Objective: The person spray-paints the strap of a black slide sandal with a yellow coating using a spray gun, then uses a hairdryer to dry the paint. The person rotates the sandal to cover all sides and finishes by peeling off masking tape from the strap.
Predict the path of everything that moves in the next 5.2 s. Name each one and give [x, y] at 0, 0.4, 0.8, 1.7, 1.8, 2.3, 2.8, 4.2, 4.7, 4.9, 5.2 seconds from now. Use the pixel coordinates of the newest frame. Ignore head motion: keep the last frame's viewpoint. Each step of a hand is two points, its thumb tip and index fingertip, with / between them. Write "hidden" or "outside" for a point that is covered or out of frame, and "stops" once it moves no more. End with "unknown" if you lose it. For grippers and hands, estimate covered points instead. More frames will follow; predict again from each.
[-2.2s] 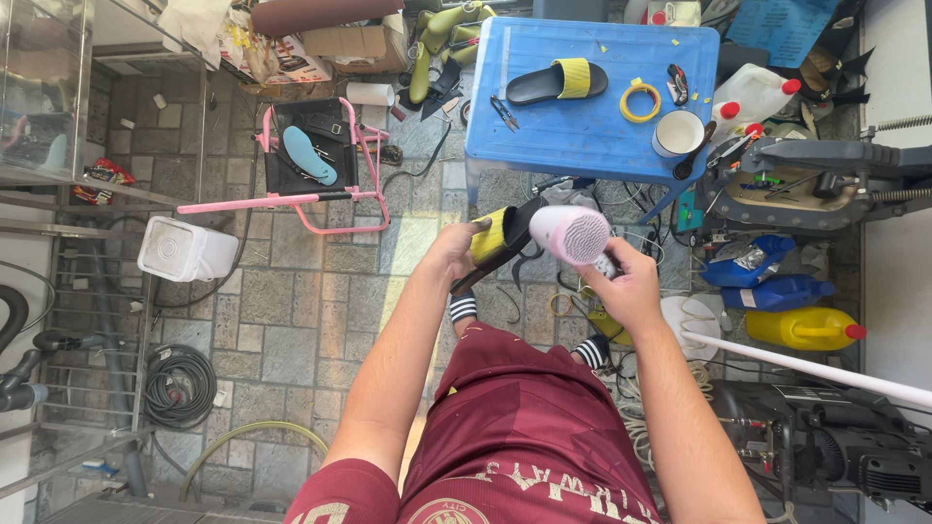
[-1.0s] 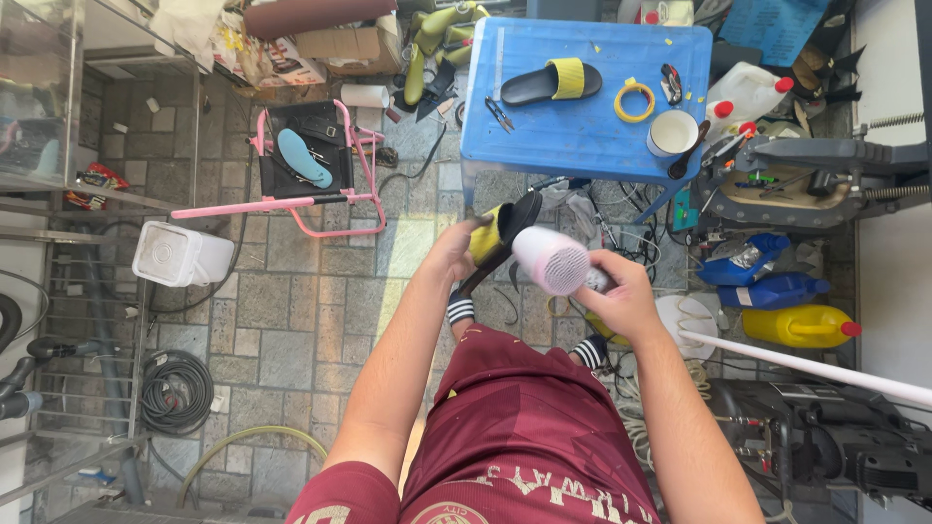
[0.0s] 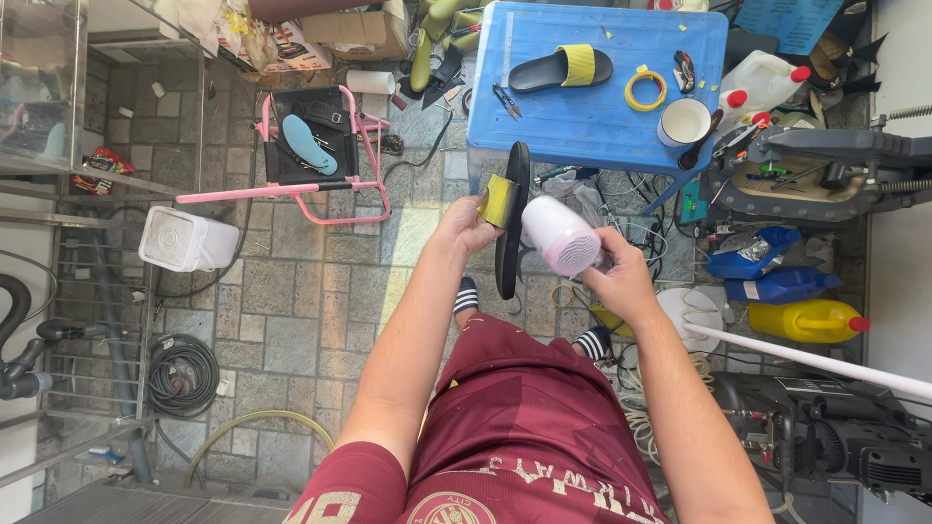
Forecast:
black slide sandal: [510, 218] [501, 208] [495, 202] [505, 230] [504, 230] [516, 245] [510, 240] [480, 235] [624, 219] [629, 224] [628, 213]
pink and white hair dryer: [564, 237] [549, 264] [544, 289] [638, 210] [638, 215] [653, 198] [619, 231] outside hidden hidden hidden
yellow masking tape strips: [497, 201] [486, 192] [478, 192] [496, 212] [499, 215] [500, 238] [504, 232] [481, 236] [625, 206] [632, 206] [629, 192]
left hand: [484, 190]/[500, 190] [472, 181]/[488, 178] [467, 180]/[485, 179] [490, 174]/[497, 202] [493, 179]/[500, 206] [500, 200]/[512, 216] [498, 202]/[507, 203] [453, 256]/[471, 231] [596, 216]/[613, 196] [604, 209]/[618, 197] [601, 194]/[610, 188]
right hand: [573, 266]/[580, 245] [571, 292]/[566, 267] [573, 302]/[566, 281] [647, 246]/[638, 232] [649, 248]/[640, 233] [648, 235]/[660, 218] [620, 267]/[639, 247] outside unknown

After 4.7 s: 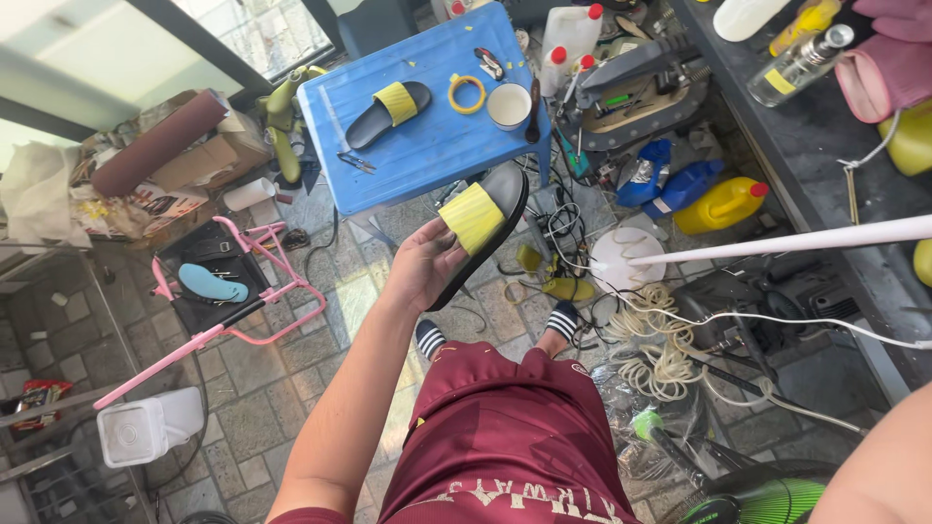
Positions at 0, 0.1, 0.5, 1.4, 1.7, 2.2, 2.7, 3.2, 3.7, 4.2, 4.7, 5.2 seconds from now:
black slide sandal: [478, 229] [483, 230] [476, 222] [452, 227] [452, 231] [441, 241] [436, 253] [443, 250] [459, 265] [458, 274] [461, 282] [480, 301]
yellow masking tape strips: [472, 217] [477, 214] [467, 205] [449, 209] [449, 211] [436, 225] [427, 234] [434, 232] [443, 235] [444, 252] [439, 267] [426, 280]
left hand: [451, 239]/[459, 213] [453, 230]/[464, 212] [441, 220]/[452, 209] [451, 239]/[454, 226] [456, 243]/[463, 230] [448, 250]/[449, 234] [434, 257]/[435, 245] [439, 258]/[449, 255] [438, 280]/[429, 259] [431, 267]/[428, 258] [414, 253]/[410, 245] [435, 301]/[435, 273]

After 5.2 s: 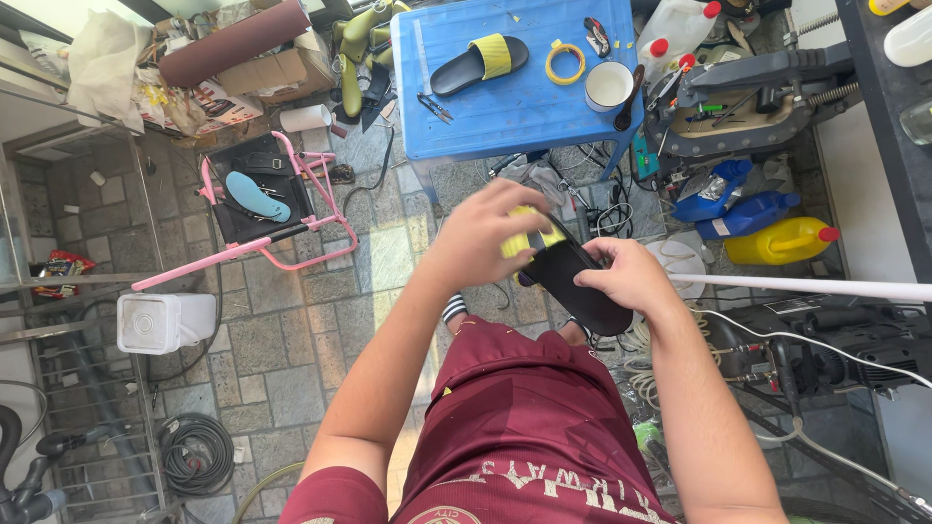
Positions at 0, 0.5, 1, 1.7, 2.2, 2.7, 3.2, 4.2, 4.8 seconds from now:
black slide sandal: [565, 269] [566, 283] [566, 280] [566, 285] [568, 270] [564, 235] [557, 221] [559, 214] [575, 213]
yellow masking tape strips: [530, 233] [524, 216] [542, 244] hidden hidden [533, 232] [533, 220] [513, 209] [538, 222]
left hand: [531, 256]/[543, 228] [535, 255]/[548, 241] [538, 254]/[542, 239] [546, 257]/[551, 245] [554, 243]/[548, 236] [545, 232]/[540, 228] [523, 221]/[519, 218] [472, 212]/[472, 208] [544, 211]/[533, 196]
right hand: [581, 283]/[578, 263] [571, 284]/[571, 270] [573, 285]/[577, 263] [571, 288]/[574, 273] [580, 280]/[584, 256] [588, 265]/[589, 243] [588, 261]/[588, 234] [583, 254]/[597, 230] [610, 249]/[614, 224]

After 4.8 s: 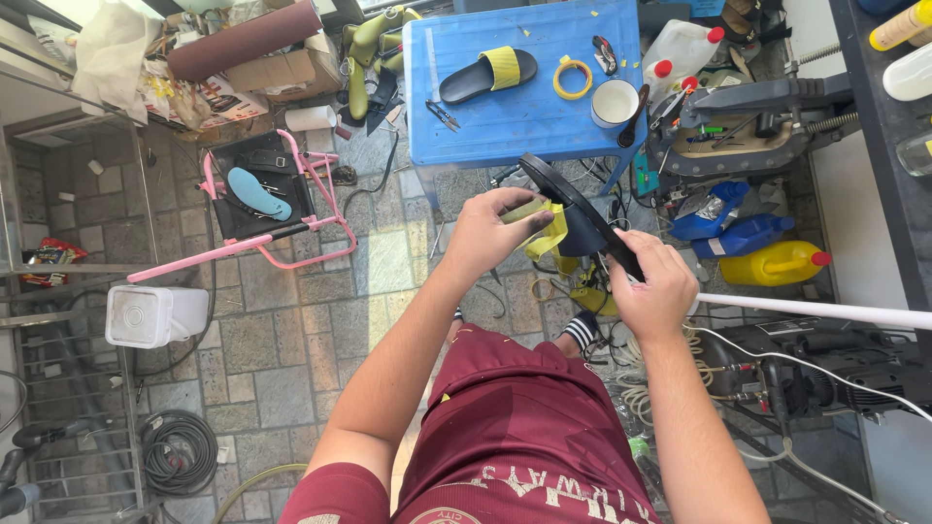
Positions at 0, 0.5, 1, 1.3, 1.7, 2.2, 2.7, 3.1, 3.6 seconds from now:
black slide sandal: [581, 220] [580, 218] [582, 217] [597, 212] [589, 230] [589, 233] [592, 228] [579, 252] [592, 246]
yellow masking tape strips: [543, 227] [550, 235] [559, 215] [536, 230] [575, 186] [582, 185] [564, 199] [539, 188] [575, 207]
left hand: [550, 216]/[539, 201] [556, 220]/[543, 211] [550, 217]/[539, 212] [553, 231]/[550, 207] [580, 216]/[582, 202] [576, 218]/[591, 199] [562, 196]/[563, 188] [525, 149]/[526, 152] [585, 245]/[570, 226]
right hand: [614, 257]/[619, 232] [609, 257]/[617, 233] [596, 258]/[613, 234] [609, 255]/[624, 232] [595, 260]/[606, 241] [594, 258]/[605, 243] [602, 264]/[616, 241] [596, 284]/[604, 255] [604, 278]/[612, 260]

